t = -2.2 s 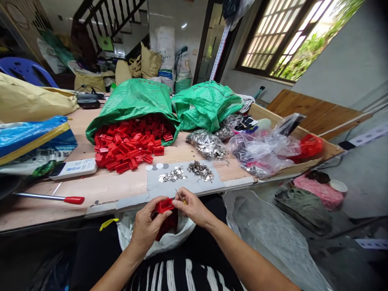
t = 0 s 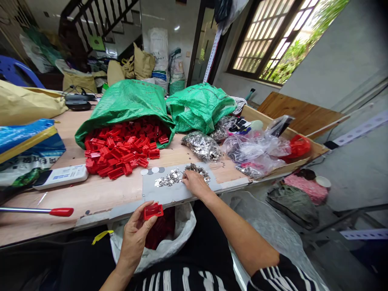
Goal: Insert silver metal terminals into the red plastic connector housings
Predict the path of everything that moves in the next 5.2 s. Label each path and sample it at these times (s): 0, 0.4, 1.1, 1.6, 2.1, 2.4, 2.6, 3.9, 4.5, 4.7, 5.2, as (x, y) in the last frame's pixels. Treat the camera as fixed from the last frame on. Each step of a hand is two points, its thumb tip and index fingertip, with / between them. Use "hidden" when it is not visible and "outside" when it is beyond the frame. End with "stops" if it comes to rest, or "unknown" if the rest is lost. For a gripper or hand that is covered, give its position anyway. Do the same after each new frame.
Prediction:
left hand: (154, 215)/(151, 203) (154, 215)/(151, 202) (154, 216)/(151, 203) (156, 217)/(153, 204) (159, 218)/(154, 205) (159, 218)/(155, 205) (159, 219)/(155, 205) (162, 220)/(158, 206) (162, 218)/(157, 205) (161, 215)/(155, 203) (159, 215)/(152, 204)

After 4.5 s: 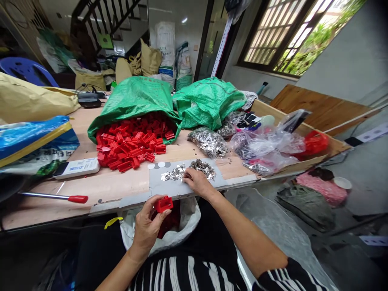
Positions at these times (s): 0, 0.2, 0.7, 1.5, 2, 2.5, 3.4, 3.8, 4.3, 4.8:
red plastic connector housing: (164, 204) (164, 202) (162, 203) (163, 206) (164, 205) (165, 204) (169, 192) (171, 195) (164, 192) (164, 189)
small yellow-handled screwdriver: hidden hidden hidden hidden hidden hidden (185, 193) (185, 190) (185, 187) (175, 192)
right hand: (185, 179)/(184, 179) (188, 176)/(186, 177) (191, 178)/(186, 178) (195, 180)/(193, 179) (198, 182)/(195, 180) (196, 181)/(195, 177) (182, 195)/(178, 196) (178, 204)/(175, 202) (185, 190)/(180, 186) (177, 194)/(172, 193)

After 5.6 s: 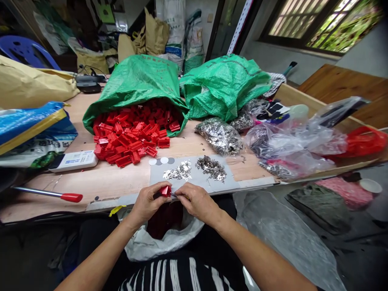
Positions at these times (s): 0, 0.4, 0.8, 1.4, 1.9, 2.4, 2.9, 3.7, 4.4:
red plastic connector housing: (165, 191) (165, 193) (165, 191) (166, 192) (163, 195) (163, 204) (165, 206) (168, 213) (166, 213)
small yellow-handled screwdriver: (175, 196) (174, 195) (174, 195) (175, 196) (175, 194) hidden hidden (178, 209) (178, 211)
left hand: (170, 197)/(172, 186) (170, 198)/(171, 187) (171, 198)/(171, 188) (170, 198)/(172, 186) (171, 200)/(168, 191) (158, 195)/(163, 195) (161, 197)/(165, 196) (165, 209)/(165, 208) (164, 208)/(165, 207)
right hand: (179, 196)/(173, 196) (179, 196)/(175, 197) (177, 196)/(174, 196) (179, 197)/(176, 198) (178, 197)/(174, 195) (171, 211)/(163, 195) (175, 202)/(165, 203) (172, 218)/(173, 206) (170, 219)/(173, 213)

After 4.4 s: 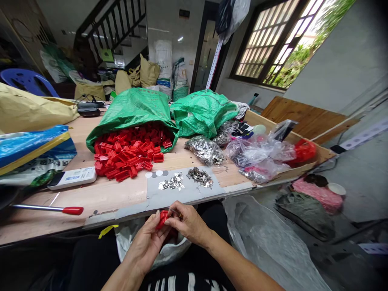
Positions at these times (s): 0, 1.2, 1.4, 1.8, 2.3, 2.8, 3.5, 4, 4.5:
red plastic connector housing: hidden (143, 163) (144, 164) (154, 212) (159, 214) (158, 213) (160, 213) (158, 210) (159, 210)
left hand: (160, 215)/(162, 212) (160, 225)/(159, 219) (155, 218)/(156, 213) (158, 212)/(154, 205) (160, 214)/(157, 208) (162, 217)/(158, 207) (163, 218)/(159, 207) (162, 215)/(158, 203) (162, 214)/(158, 202)
right hand: (166, 222)/(169, 217) (147, 175)/(144, 173) (147, 176)/(144, 170) (163, 225)/(155, 223) (184, 177)/(183, 174) (187, 177)/(185, 177) (183, 186)/(183, 186) (184, 185)/(183, 183) (187, 183)/(183, 183)

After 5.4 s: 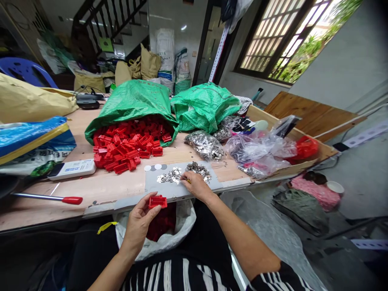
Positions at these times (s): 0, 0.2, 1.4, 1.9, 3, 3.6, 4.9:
red plastic connector housing: (158, 202) (157, 201) (165, 202) (162, 203) (161, 198) (162, 201) (165, 197)
small yellow-handled screwdriver: hidden (184, 181) (178, 201) hidden (176, 196) (174, 199) (179, 189)
left hand: (159, 205)/(156, 192) (158, 202)/(154, 188) (165, 205)/(164, 191) (165, 206)/(161, 194) (166, 201)/(162, 192) (167, 205)/(163, 194) (168, 200)/(168, 190)
right hand: (183, 181)/(180, 182) (180, 183)/(176, 184) (171, 210)/(175, 208) (187, 175)/(187, 174) (173, 198)/(172, 200) (170, 200)/(168, 201) (173, 190)/(175, 194)

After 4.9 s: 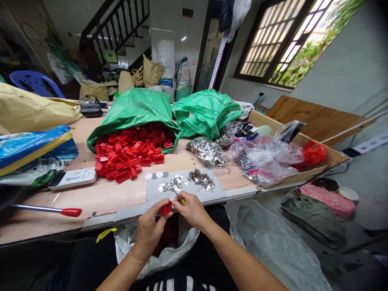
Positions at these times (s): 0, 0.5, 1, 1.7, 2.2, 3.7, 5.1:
red plastic connector housing: (166, 208) (164, 199) (165, 200) (166, 200) (165, 200) (164, 222) (160, 211)
small yellow-handled screwdriver: (181, 200) (186, 187) (174, 205) hidden hidden (177, 219) (184, 193)
left hand: (169, 212)/(169, 201) (166, 204)/(169, 193) (167, 206)/(171, 195) (166, 206)/(172, 195) (167, 206)/(171, 195) (163, 216)/(163, 217) (166, 216)/(161, 202)
right hand: (175, 201)/(176, 205) (185, 192)/(183, 189) (175, 208)/(171, 207) (176, 207)/(170, 206) (175, 207)/(170, 206) (167, 229)/(167, 219) (179, 194)/(179, 193)

